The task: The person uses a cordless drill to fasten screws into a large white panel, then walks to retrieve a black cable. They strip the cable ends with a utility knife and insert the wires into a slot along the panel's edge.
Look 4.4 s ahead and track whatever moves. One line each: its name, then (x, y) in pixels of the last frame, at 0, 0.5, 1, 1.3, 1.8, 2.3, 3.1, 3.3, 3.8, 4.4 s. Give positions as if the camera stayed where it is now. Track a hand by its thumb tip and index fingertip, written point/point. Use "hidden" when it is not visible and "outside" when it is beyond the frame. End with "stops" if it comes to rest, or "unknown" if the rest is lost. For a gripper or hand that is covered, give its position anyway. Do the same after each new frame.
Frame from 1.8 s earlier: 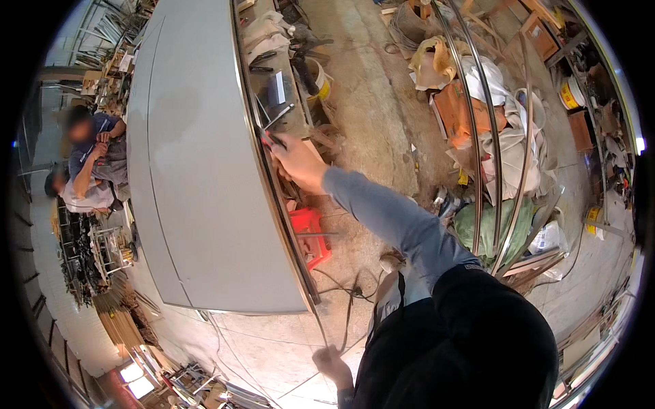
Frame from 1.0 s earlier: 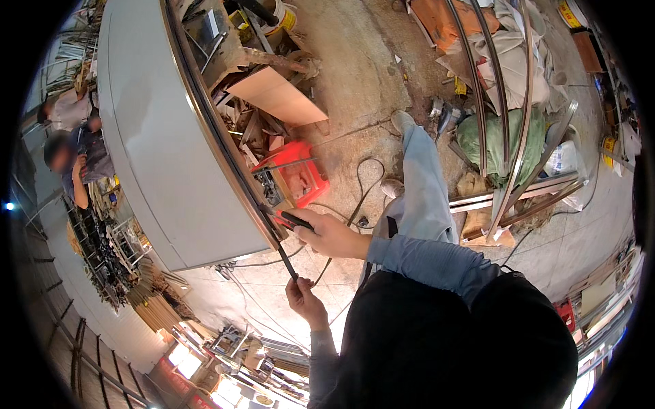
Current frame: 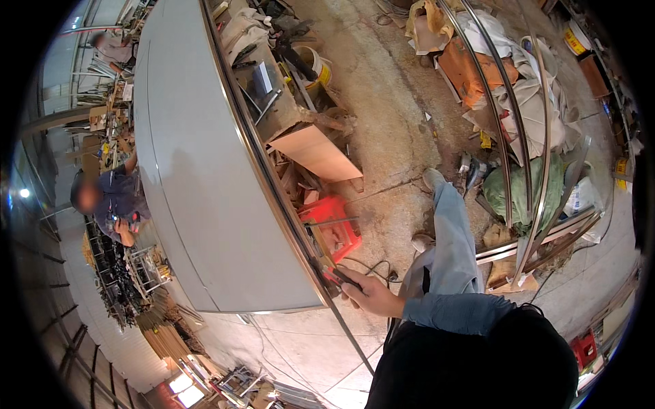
red and black utility knife: (342, 277) (255, 127) (347, 269) (344, 283) (344, 288) (324, 260) (270, 141) (329, 235) (348, 289) (348, 290)
black rubber seal strip: (353, 343) (328, 310) (329, 310) (330, 308) (349, 326) (339, 340) (335, 310) (333, 313) (328, 312) (355, 336)
left hand: (381, 376)/(381, 376) (340, 326)/(341, 321) (333, 312)/(331, 308) (328, 310)/(327, 306) (374, 349)/(377, 350) (361, 368)/(361, 363) (344, 314)/(341, 308) (340, 317)/(336, 311) (334, 316)/(331, 309) (373, 365)/(371, 364)
right hand: (344, 288)/(335, 271) (254, 132)/(250, 134) (353, 279)/(341, 260) (352, 293)/(341, 272) (350, 299)/(341, 280) (328, 270)/(322, 250) (271, 151)/(272, 151) (334, 244)/(328, 230) (357, 299)/(347, 280) (351, 300)/(343, 283)

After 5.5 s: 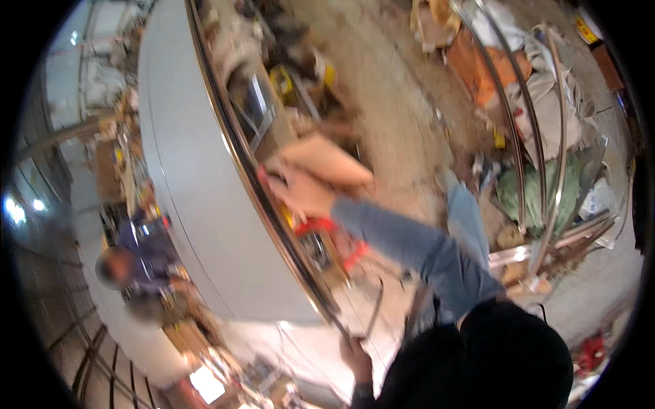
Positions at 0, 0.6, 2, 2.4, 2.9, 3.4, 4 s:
red and black utility knife: (272, 177) (355, 304) (345, 301) (342, 303) (383, 289) (444, 185) outside
black rubber seal strip: (341, 327) (336, 325) (364, 319) (361, 317) (363, 321) hidden hidden
left hand: (353, 338)/(349, 329) (344, 326)/(332, 324) (346, 327)/(332, 325) (354, 325)/(337, 321) (330, 358)/(326, 355) (265, 363)/(261, 364) (207, 156)/(195, 163)
right hand: (272, 181)/(271, 173) (377, 307)/(358, 299) (368, 292)/(344, 294) (366, 304)/(344, 297) (395, 301)/(385, 284) (446, 200)/(451, 188) outside

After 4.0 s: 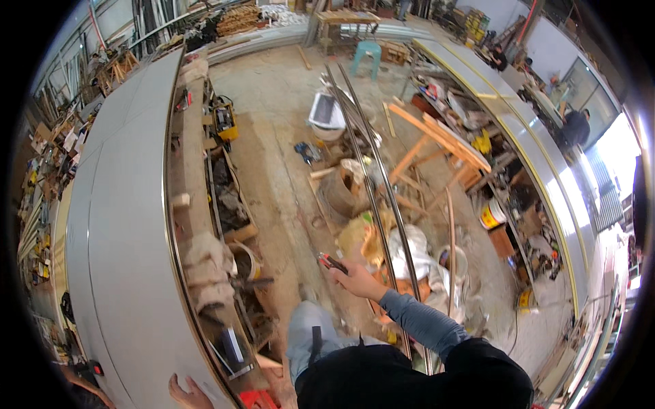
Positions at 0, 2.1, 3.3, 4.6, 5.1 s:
red and black utility knife: (333, 264) (286, 59) (229, 33) (192, 29) outside
long black rubber seal strip: hidden (223, 16) (224, 104) (217, 25) (218, 21)
left hand: (188, 379)/(171, 377) outside (215, 92)/(218, 95) (222, 4)/(224, 3) (240, 39)/(240, 42)
right hand: (333, 273)/(336, 276) (284, 58)/(288, 60) (229, 34)/(230, 35) (190, 30)/(190, 30) outside

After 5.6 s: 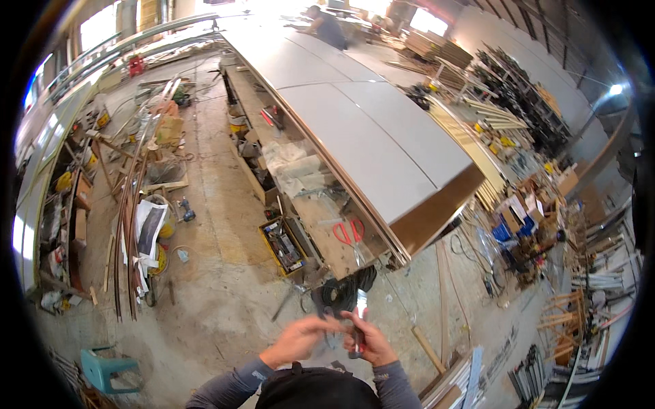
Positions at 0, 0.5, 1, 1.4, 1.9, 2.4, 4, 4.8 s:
red and black utility knife: (358, 329) (345, 296) (367, 271) (354, 253) (335, 228) (361, 278) (338, 290) (360, 284)
long black rubber seal strip: (336, 315) (326, 274) (334, 267) (293, 276) (330, 249) (331, 290) (323, 288) (323, 301)
left hand: (319, 338)/(331, 332) (335, 291)/(332, 277) (314, 249)/(313, 246) (286, 257)/(284, 253) (327, 225)/(337, 232) (320, 245)/(324, 248) (330, 274)/(320, 277) (321, 262)/(318, 265)
right hand: (357, 319)/(345, 317) (347, 297)/(337, 298) (380, 262)/(375, 266) (393, 259)/(394, 263) (325, 260)/(324, 252) (354, 276)/(353, 269) (335, 295)/(341, 295) (363, 279)/(356, 285)

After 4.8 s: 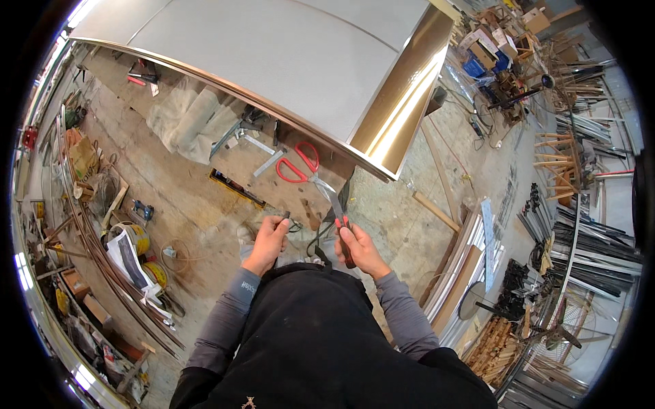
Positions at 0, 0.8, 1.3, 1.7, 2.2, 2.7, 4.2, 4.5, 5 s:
red and black utility knife: (344, 235) (322, 236) (321, 234) (320, 234) (320, 233) (321, 235) (320, 205) (320, 205) (313, 202)
long black rubber seal strip: (312, 243) (307, 227) (307, 228) (307, 227) (307, 227) (306, 228) (313, 260) (319, 262) (293, 225)
left hand: (286, 220)/(285, 222) (301, 223)/(304, 232) (300, 223)/(301, 233) (301, 223)/(303, 232) (301, 224)/(304, 233) (302, 224)/(307, 233) (308, 266)/(302, 257) (311, 265)/(304, 255) (286, 228)/(288, 225)
right hand: (345, 230)/(339, 236) (324, 245)/(327, 232) (325, 246)/(326, 229) (326, 245)/(327, 228) (328, 245)/(326, 229) (331, 245)/(330, 231) (311, 269)/(308, 255) (321, 270)/(323, 263) (316, 222)/(323, 208)

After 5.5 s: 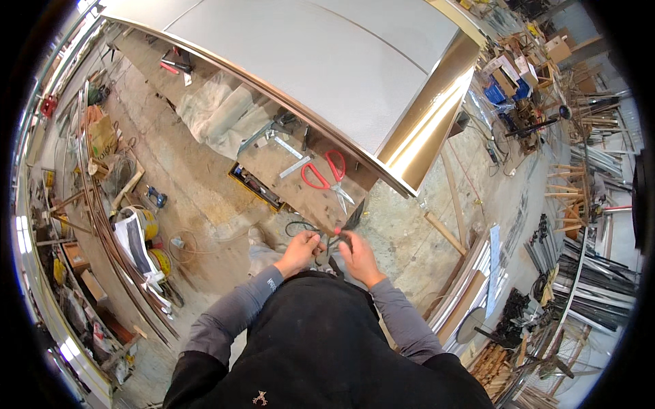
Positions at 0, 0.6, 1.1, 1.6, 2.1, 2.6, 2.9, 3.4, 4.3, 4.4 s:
red and black utility knife: (342, 239) (344, 248) (343, 247) (343, 245) (341, 245) (341, 244) (343, 241) (345, 206) (393, 197) (393, 197)
long black rubber seal strip: (319, 236) (324, 240) (323, 238) (325, 237) (323, 238) (322, 238) (322, 234) (318, 239) (446, 251) (468, 251)
left hand: (317, 236)/(320, 239) (323, 234)/(324, 237) (322, 235)/(322, 239) (322, 233)/(322, 239) (322, 233)/(322, 238) (321, 233)/(322, 238) (320, 234)/(319, 238) (313, 244)/(312, 233) (405, 211)/(399, 214) (339, 166)/(332, 168)
right hand: (339, 245)/(344, 234) (340, 256)/(346, 244) (338, 256)/(344, 243) (338, 254)/(346, 242) (337, 254)/(344, 241) (337, 254)/(344, 241) (336, 251)/(345, 240) (330, 218)/(341, 200) (463, 277)/(464, 270) (504, 282)/(507, 276)

